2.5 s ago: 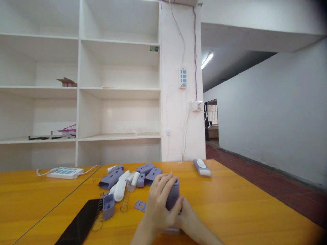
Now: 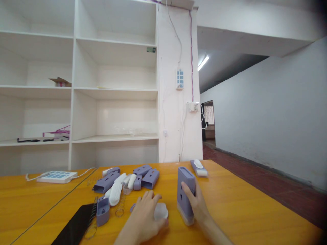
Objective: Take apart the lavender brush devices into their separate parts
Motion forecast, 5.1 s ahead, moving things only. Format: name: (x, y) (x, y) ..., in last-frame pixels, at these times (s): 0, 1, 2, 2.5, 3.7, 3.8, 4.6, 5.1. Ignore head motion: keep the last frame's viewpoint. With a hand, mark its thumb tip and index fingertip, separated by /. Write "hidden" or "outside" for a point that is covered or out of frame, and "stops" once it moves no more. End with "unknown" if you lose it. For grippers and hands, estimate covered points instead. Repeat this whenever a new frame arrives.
lavender brush device body: (186, 195) (185, 196) (184, 196) (181, 198) (180, 198) (180, 198) (181, 198) (183, 199)
white oval brush head: (160, 213) (163, 216) (167, 227) (168, 199) (172, 198) (171, 198) (173, 200) (176, 201)
left hand: (164, 224)/(163, 202) (164, 230)/(162, 215) outside/(165, 216) (177, 204)/(172, 189) (177, 201)/(172, 189) (178, 200)/(172, 189) (178, 212)/(173, 185) (178, 212)/(175, 190)
right hand: (183, 183)/(185, 174) (184, 183)/(180, 180) (183, 183)/(179, 180) (181, 185)/(177, 181) (180, 187)/(175, 180) (180, 187)/(175, 180) (181, 187)/(176, 180) (183, 189)/(178, 184)

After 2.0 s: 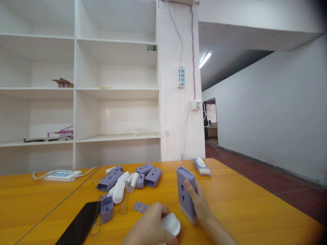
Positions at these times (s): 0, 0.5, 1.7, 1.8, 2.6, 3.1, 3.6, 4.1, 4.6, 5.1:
lavender brush device body: (187, 195) (184, 196) (183, 196) (183, 197) (184, 197) (186, 198) (181, 202) (180, 202) (180, 202) (173, 193)
white oval brush head: (171, 225) (171, 197) (174, 196) (174, 196) (176, 199) (179, 200) (174, 207) (173, 208) (173, 208) (175, 202)
left hand: (173, 244)/(168, 214) (180, 202)/(175, 187) (180, 200)/(174, 187) (180, 199)/(174, 188) (181, 211)/(176, 184) (181, 210)/(178, 188) (174, 191)/(171, 183) (174, 190)/(174, 184) (174, 192)/(172, 185) (183, 209)/(166, 183)
right hand: (186, 181)/(182, 178) (184, 183)/(180, 180) (183, 186)/(178, 179) (183, 186)/(177, 179) (184, 186)/(179, 179) (186, 188)/(181, 182) (181, 193)/(177, 183) (180, 192)/(175, 183) (181, 190)/(175, 187) (179, 186)/(175, 177)

